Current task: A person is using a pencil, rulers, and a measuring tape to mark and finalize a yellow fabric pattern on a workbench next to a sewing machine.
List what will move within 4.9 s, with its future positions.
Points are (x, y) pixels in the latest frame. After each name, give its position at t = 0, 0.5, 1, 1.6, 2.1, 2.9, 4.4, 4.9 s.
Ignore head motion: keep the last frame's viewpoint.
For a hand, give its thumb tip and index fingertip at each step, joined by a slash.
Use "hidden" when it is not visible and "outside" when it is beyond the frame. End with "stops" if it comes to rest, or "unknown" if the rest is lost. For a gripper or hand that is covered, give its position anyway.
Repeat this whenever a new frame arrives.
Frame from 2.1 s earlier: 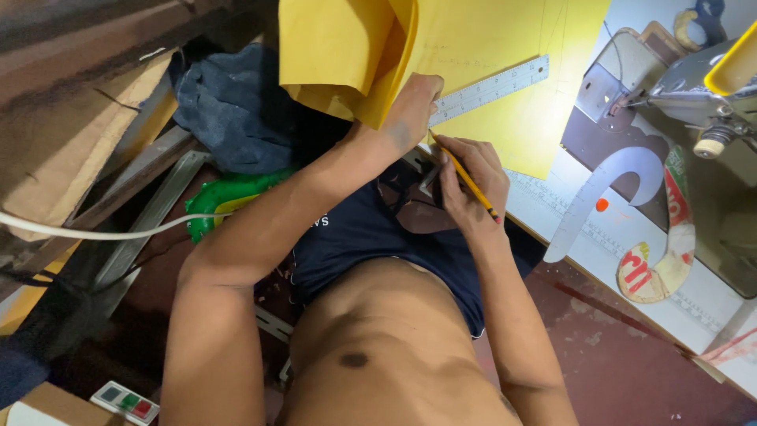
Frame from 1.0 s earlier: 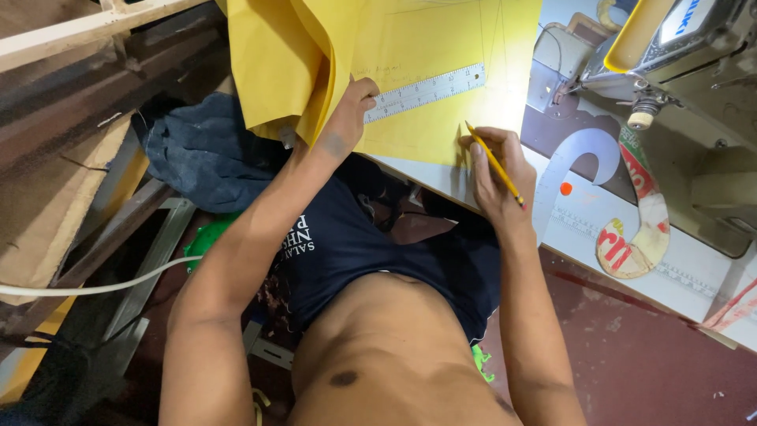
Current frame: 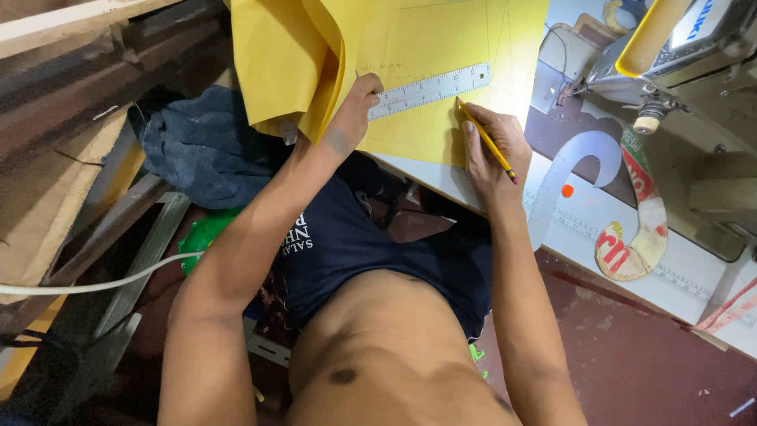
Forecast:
yellow pencil: (486, 140) (484, 140) (484, 139) (484, 139) (483, 139) (484, 139) (500, 161) (468, 173)
straight metal ruler: (396, 99) (397, 100) (397, 100) (398, 100) (397, 99) (397, 100) (396, 150) (415, 182)
left hand: (375, 98)/(376, 98) (375, 98)/(372, 99) (376, 97)/(372, 102) (376, 98)/(370, 100) (375, 97)/(366, 99) (374, 91)/(362, 99) (380, 151)/(385, 128) (402, 193)/(401, 167)
right hand: (470, 121)/(467, 110) (470, 121)/(466, 109) (468, 121)/(465, 109) (469, 121)/(464, 108) (468, 121)/(463, 109) (468, 118)/(464, 108) (491, 138)/(483, 125) (447, 151)/(446, 131)

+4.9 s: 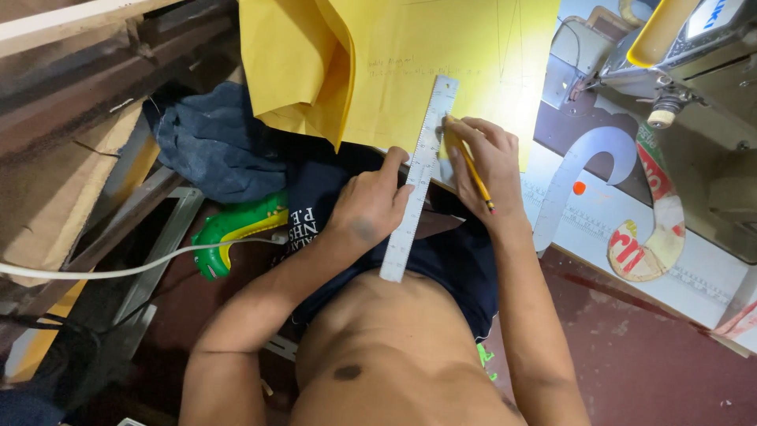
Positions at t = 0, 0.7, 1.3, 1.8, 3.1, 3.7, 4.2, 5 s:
yellow pencil: (471, 166) (512, 132) (540, 132) (534, 131) (502, 120) (525, 103) stops
straight metal ruler: (419, 175) (427, 193) (429, 195) (429, 194) (417, 165) (408, 130) (435, 85) (444, 79)
left hand: (405, 186)/(404, 160) (437, 163)/(448, 112) (439, 163)/(446, 109) (437, 162)/(444, 106) (430, 127)/(449, 77) (426, 93)/(450, 66) (432, 98)/(466, 63) (435, 79)/(475, 67)
right hand: (450, 143)/(449, 124) (494, 113)/(491, 93) (533, 109)/(520, 95) (523, 108)/(512, 97) (490, 102)/(485, 88) (516, 87)/(512, 73) (518, 83)/(513, 72) (518, 80)/(512, 73)

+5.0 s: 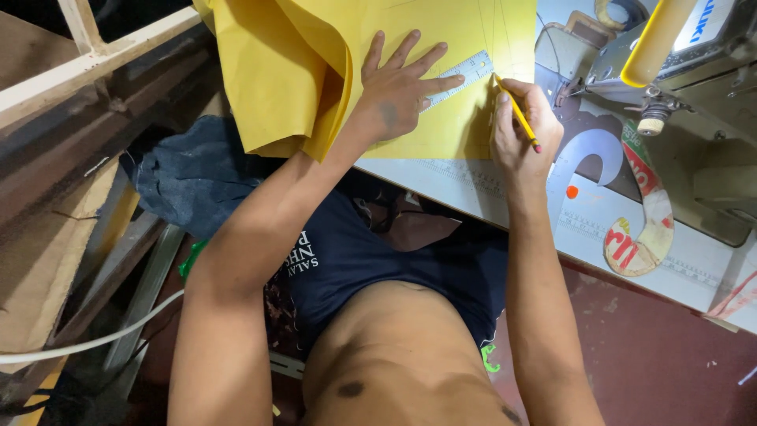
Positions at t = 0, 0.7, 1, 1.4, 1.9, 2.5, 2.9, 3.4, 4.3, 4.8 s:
yellow pencil: (517, 112) (483, 127) (493, 140) (490, 137) (491, 135) (491, 135) (496, 141) (501, 128) (498, 134) (508, 164)
straight metal ruler: (432, 95) (432, 96) (431, 97) (403, 146) (414, 161) (416, 164) (415, 164) (432, 171) (462, 171) (415, 174)
left hand: (422, 96)/(462, 81) (422, 98)/(461, 83) (422, 98)/(460, 79) (429, 124)/(442, 85) (430, 138)/(444, 92) (429, 144)/(447, 99) (430, 142)/(447, 99) (443, 150)/(447, 101) (460, 153)/(452, 102) (423, 153)/(425, 100)
right hand: (509, 96)/(502, 88) (478, 110)/(471, 108) (478, 121)/(473, 112) (474, 121)/(470, 110) (476, 117)/(468, 110) (474, 115)/(469, 108) (479, 125)/(470, 115) (477, 112)/(471, 106) (478, 121)/(471, 107) (495, 152)/(487, 132)

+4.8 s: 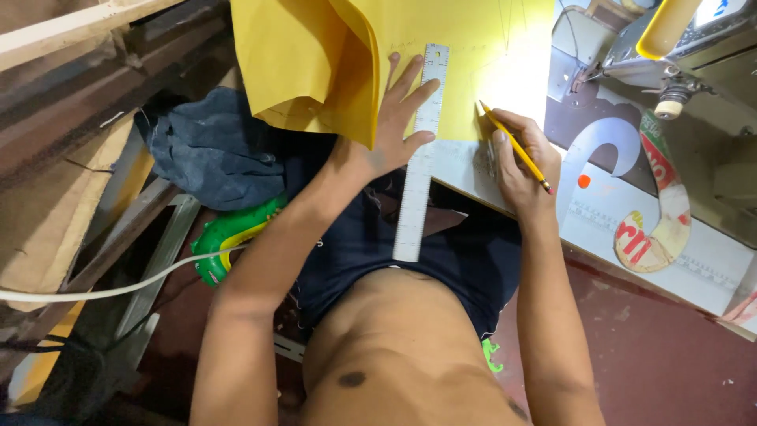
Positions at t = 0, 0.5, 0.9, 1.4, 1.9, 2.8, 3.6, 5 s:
yellow pencil: (516, 147) (483, 170) (516, 215) (713, 251) (602, 244) (538, 158) (487, 121) (480, 121)
straight metal ruler: (421, 153) (436, 143) (466, 153) (682, 179) (685, 208) stops
pale gray French curve ruler: (577, 149) (577, 149) (577, 149) (577, 149) (559, 172) (480, 146) (449, 118) (444, 119)
left hand: (432, 135)/(435, 80) (445, 126)/(428, 70) (420, 95)/(409, 54) (390, 98)/(389, 65) (355, 95)/(360, 63) (368, 97)/(365, 70) (416, 155)/(409, 136) (434, 177)/(419, 138)
right hand: (503, 134)/(497, 113) (458, 162)/(464, 151) (502, 205)/(508, 192) (689, 244)/(710, 220) (572, 235)/(583, 235) (518, 168)/(519, 153) (460, 129)/(457, 112) (454, 127)/(451, 112)

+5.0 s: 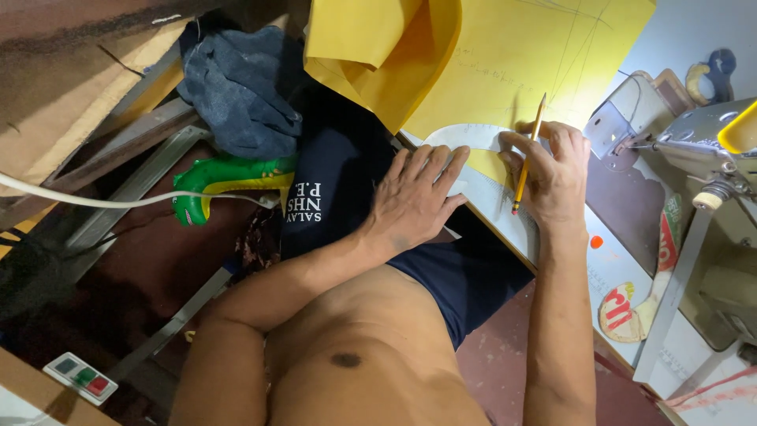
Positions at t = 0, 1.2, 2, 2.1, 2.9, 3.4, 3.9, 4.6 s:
yellow pencil: (529, 154) (536, 99) (532, 181) (541, 195) (717, 343) (505, 238) (697, 413) (504, 257)
pale gray French curve ruler: (494, 140) (486, 137) (497, 159) (508, 168) (715, 285) (734, 296) stops
large yellow pattern sheet: (470, 62) (470, 62) (485, 57) (489, 53) (489, 94) (458, 56) (535, 104) (514, 91)
left hand: (467, 194)/(466, 150) (458, 187)/(468, 143) (459, 79)/(471, 50) (461, 75)/(471, 44) (456, 131)/(466, 66) (486, 41)/outside (503, 107)/(525, 26) (438, 106)/(450, 26)
right hand: (500, 151)/(503, 135) (494, 98)/(484, 121) (501, 176)/(526, 165) (511, 191)/(540, 184) (707, 332)/(750, 336) (491, 229)/(508, 209) (708, 391)/(698, 368) (481, 247)/(494, 225)

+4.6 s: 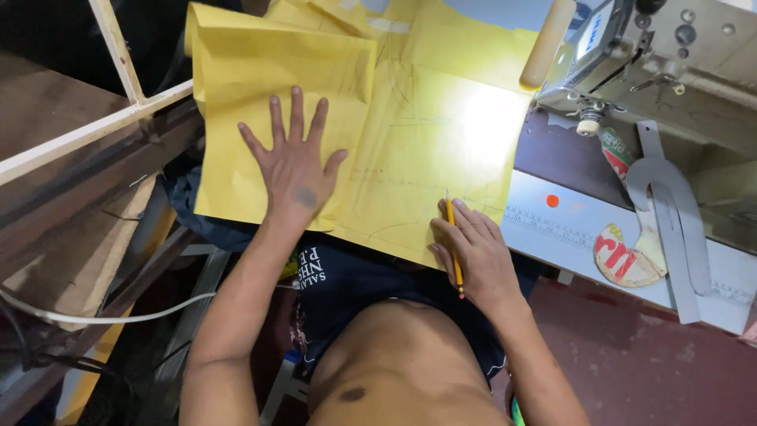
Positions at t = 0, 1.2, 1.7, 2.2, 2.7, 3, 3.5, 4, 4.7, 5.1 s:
yellow pencil: (454, 245) (360, 125) (304, 140) (298, 170) (379, 163) (736, 266) outside (604, 320) (688, 192) (688, 192)
large yellow pattern sheet: (361, 124) (226, 140) (231, 123) (270, 144) (317, 145) (367, 143) (326, 149) (327, 157) stops
pink measuring tape: (751, 328) (751, 328) (751, 328) (751, 328) (751, 328) (751, 328) outside (535, 298) (493, 284) (489, 258)
left hand: (346, 154)/(324, 101) (114, 61)/(69, 17) (144, 97)/(116, 50) (262, 94)/(276, 47) (356, 103)/(345, 69) (344, 121)/(334, 74) (424, 197)/(430, 163) (506, 299)/(517, 295) (477, 269)/(463, 277) (418, 249)/(404, 251)
right hand: (430, 245)/(434, 222) (339, 142)/(340, 109) (290, 166)/(287, 130) (287, 187)/(276, 151) (362, 181)/(362, 148) (713, 249)/(717, 240) (752, 267)/(752, 282) (565, 310)/(558, 303) (554, 251)/(548, 233) (596, 277)/(592, 273)

